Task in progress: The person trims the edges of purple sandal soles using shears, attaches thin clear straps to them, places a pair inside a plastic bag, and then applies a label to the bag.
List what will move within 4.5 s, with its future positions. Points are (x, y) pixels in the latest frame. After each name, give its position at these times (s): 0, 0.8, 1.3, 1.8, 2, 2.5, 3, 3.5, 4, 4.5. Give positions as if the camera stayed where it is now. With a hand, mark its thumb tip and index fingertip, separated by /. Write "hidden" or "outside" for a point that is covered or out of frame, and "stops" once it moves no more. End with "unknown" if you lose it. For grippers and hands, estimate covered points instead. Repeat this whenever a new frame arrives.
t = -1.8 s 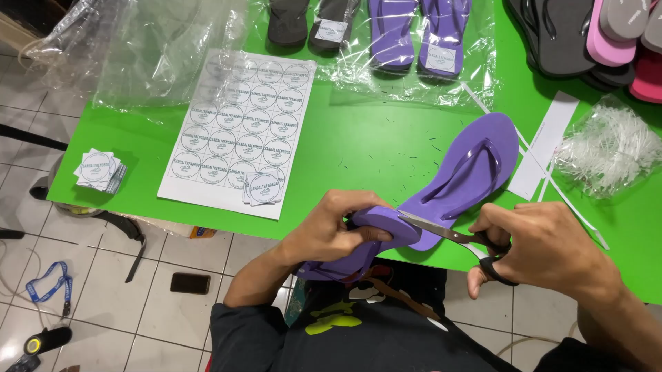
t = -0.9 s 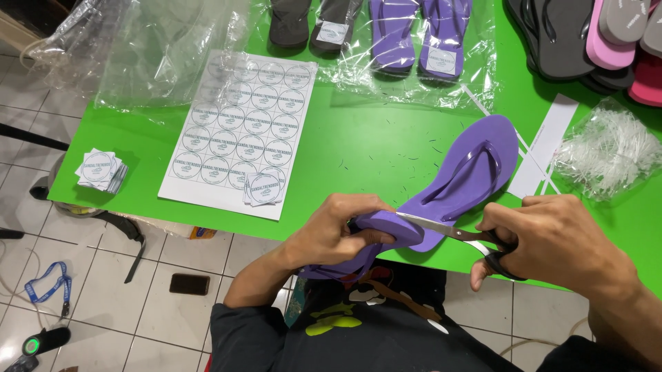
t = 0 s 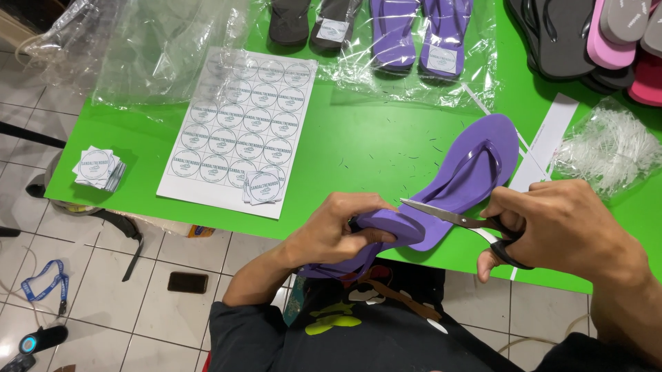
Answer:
purple flip-flop sandal: (372, 236) (374, 233) (398, 232) (406, 174) (353, 188) (319, 167) (314, 167) (310, 168) stops
black-handled shears: (473, 224) (468, 219) (499, 205) (549, 244) (473, 230) (440, 244) (439, 242) (438, 241) (434, 236) (439, 239)
left hand: (389, 238)/(399, 221) (394, 241)/(396, 225) (383, 268)/(377, 191) (413, 270)/(425, 200) (404, 214)/(408, 189) (374, 199)/(375, 189) (377, 203)/(377, 192) (372, 200)/(372, 187) (371, 200)/(373, 187) (371, 203)/(366, 190)
right hand: (470, 277)/(499, 219) (466, 270)/(469, 215) (467, 226)/(466, 216) (478, 231)/(478, 234) (419, 235)/(435, 227) (413, 266)/(443, 235) (409, 274)/(442, 237) (409, 270)/(443, 238) (406, 261)/(442, 234) (410, 270)/(442, 233)

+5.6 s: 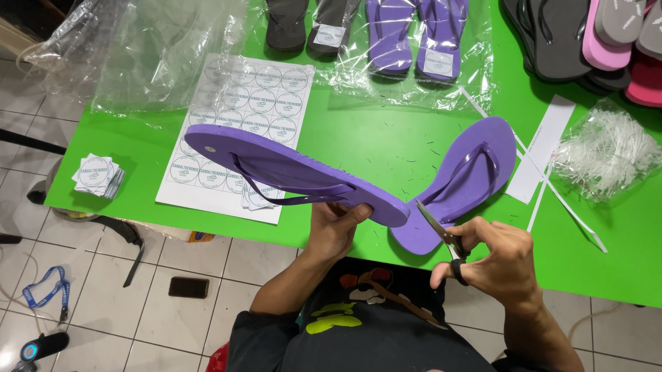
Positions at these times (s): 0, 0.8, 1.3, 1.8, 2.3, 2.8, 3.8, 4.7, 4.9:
purple flip-flop sandal: (297, 173) (294, 174) (295, 177) (297, 176) (316, 177) (344, 171) (349, 198) (334, 221) (336, 222)
black-handled shears: (448, 240) (448, 242) (452, 243) (454, 243) (463, 222) (465, 222) (448, 257) (439, 263) (439, 263)
left hand: (372, 208)/(364, 194) (370, 214)/(365, 205) (371, 215)/(368, 203) (372, 217)/(368, 205) (376, 233)/(375, 222) (365, 254)/(376, 226) (365, 225)/(366, 185) (353, 224)/(345, 207) (343, 220)/(347, 209)
right hand: (426, 272)/(452, 235) (427, 286)/(453, 238) (435, 284)/(459, 240) (437, 280)/(461, 241) (467, 248)/(469, 216) (463, 249)/(470, 218) (424, 268)/(431, 253) (427, 299)/(444, 264) (431, 301)/(462, 279)

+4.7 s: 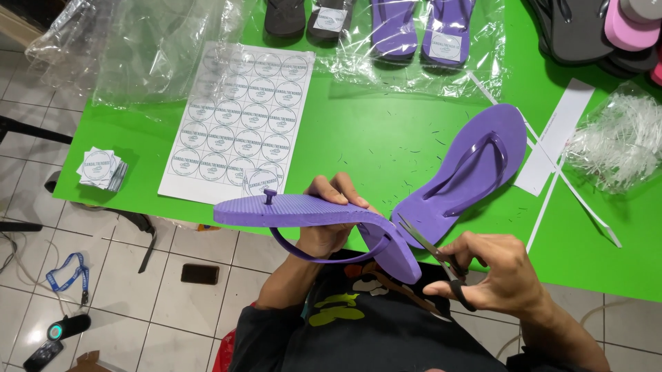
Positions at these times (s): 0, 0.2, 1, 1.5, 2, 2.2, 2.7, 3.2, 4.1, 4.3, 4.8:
purple flip-flop sandal: (331, 217) (333, 218) (334, 217) (336, 216) (339, 216) (339, 215) (349, 212) (357, 211) (363, 210) stops
black-handled shears: (442, 259) (441, 259) (438, 256) (438, 254) (434, 250) stops
left hand: (351, 220)/(342, 203) (339, 217)/(344, 204) (357, 221)/(348, 205) (360, 224)/(349, 206) (364, 226)/(353, 207) (365, 224)/(354, 207) (371, 226)/(358, 208) (377, 223)/(363, 207) (386, 222)/(364, 212) (387, 223)/(369, 213) (389, 224)/(374, 211)
right hand: (428, 296)/(447, 260) (432, 298)/(464, 276) (431, 309)/(461, 270) (424, 291)/(453, 261) (423, 291)/(454, 256) (424, 289)/(453, 256) (422, 288)/(450, 250) (424, 295)/(444, 245) (423, 269)/(444, 242) (421, 266)/(440, 243) (426, 259)/(442, 242)

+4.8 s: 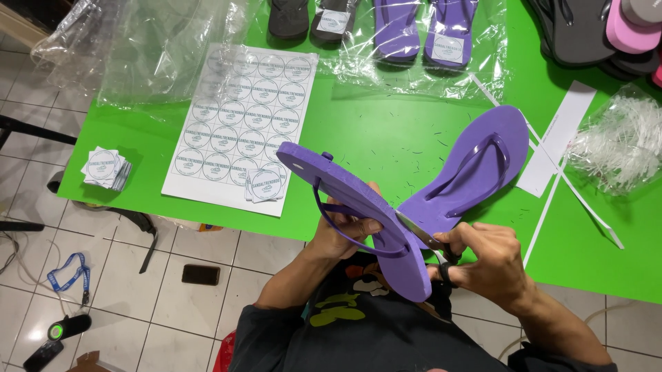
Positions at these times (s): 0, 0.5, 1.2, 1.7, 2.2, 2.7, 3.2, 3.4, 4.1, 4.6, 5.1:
purple flip-flop sandal: (366, 210) (367, 211) (366, 211) (356, 195) (379, 211) (376, 222) (378, 224) (378, 224) (381, 227) stops
black-handled shears: (435, 245) (435, 245) (435, 243) (458, 235) (468, 261) (455, 243) (436, 243) (437, 242) (438, 240) (437, 239) (438, 234)
left hand: (389, 224)/(375, 210) (388, 223)/(377, 210) (385, 225)/(380, 202) (364, 212)/(361, 191) (366, 215)/(362, 190) (369, 213)/(364, 194) (371, 213)/(366, 194) (371, 213)/(365, 192) (373, 217)/(366, 197) (374, 219)/(366, 198) (376, 216)/(368, 192)
right hand: (426, 259)/(442, 242) (419, 268)/(439, 240) (423, 255)/(440, 240) (447, 283)/(447, 239) (440, 287)/(453, 278) (430, 265)/(441, 238) (439, 258)/(453, 252) (443, 252)/(456, 255) (465, 254)/(453, 243) (463, 253)/(455, 240) (436, 250)/(451, 234)

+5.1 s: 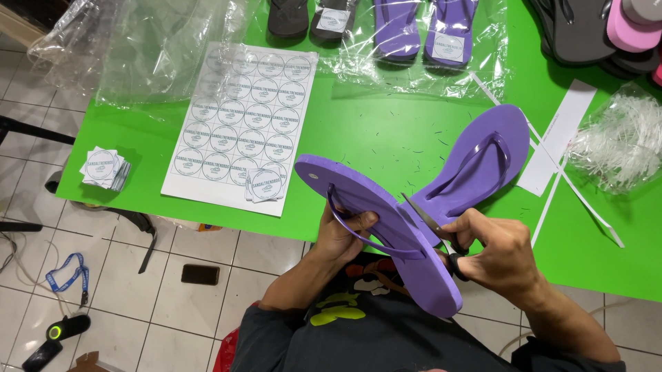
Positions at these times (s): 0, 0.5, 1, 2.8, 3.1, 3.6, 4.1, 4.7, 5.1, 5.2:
purple flip-flop sandal: (385, 227) (390, 228) (390, 230) (382, 161) (404, 179) (408, 166) (402, 171) (383, 157) (389, 160) (389, 160)
purple flip-flop sandal: (469, 174) (469, 174) (469, 174) (469, 174) (469, 174) (469, 174) (469, 174) (465, 173) (476, 167) (481, 164)
black-handled shears: (440, 232) (437, 234) (439, 235) outside outside stops
left hand: (376, 215)/(369, 191) (383, 220)/(375, 190) (383, 224)/(376, 190) (374, 167)/(355, 95) (397, 177)/(405, 91) (408, 211)/(390, 84) (387, 210)/(379, 100) (371, 191)/(370, 100) (394, 159)/(391, 102) (411, 176)/(408, 112)
right hand: (437, 249)/(452, 233) (439, 248)/(451, 233) (431, 254)/(447, 233) (619, 181)/(644, 155) (456, 143)/(429, 130) (412, 103)/(416, 95) (425, 108)/(416, 100) (509, 157)/(488, 131) (497, 134)/(494, 121) (501, 127)/(497, 119)

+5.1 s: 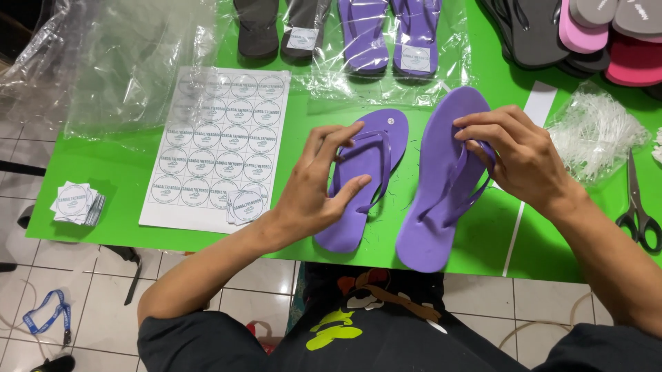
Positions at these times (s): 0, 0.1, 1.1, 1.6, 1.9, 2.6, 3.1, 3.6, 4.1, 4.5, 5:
purple flip-flop sandal: (446, 181) (450, 180) (444, 193) (424, 185) (420, 185) (434, 176) stops
bag of thin clear straps: (597, 134) (597, 134) (597, 134) (597, 134) (597, 134) (597, 134) (597, 134) (587, 133) (588, 143) (570, 162) (603, 166)
left hand: (368, 178)/(359, 124) (385, 193)/(376, 132) (350, 173)/(383, 140) (340, 173)/(365, 139) (341, 174)/(365, 141) (340, 179)/(342, 139) (361, 185)/(368, 152) (383, 185)/(395, 155) (379, 175)/(402, 159) (460, 216)/(498, 210) (538, 208)/(548, 185)
right hand: (464, 145)/(460, 133) (468, 139)/(463, 132) (454, 141)/(440, 130) (425, 133)/(421, 129) (424, 137)/(418, 130) (548, 155)/(548, 148) (591, 166)/(592, 162) (589, 177)/(601, 166) (592, 195)/(605, 177) (571, 203)/(574, 202) (581, 213)/(586, 214)

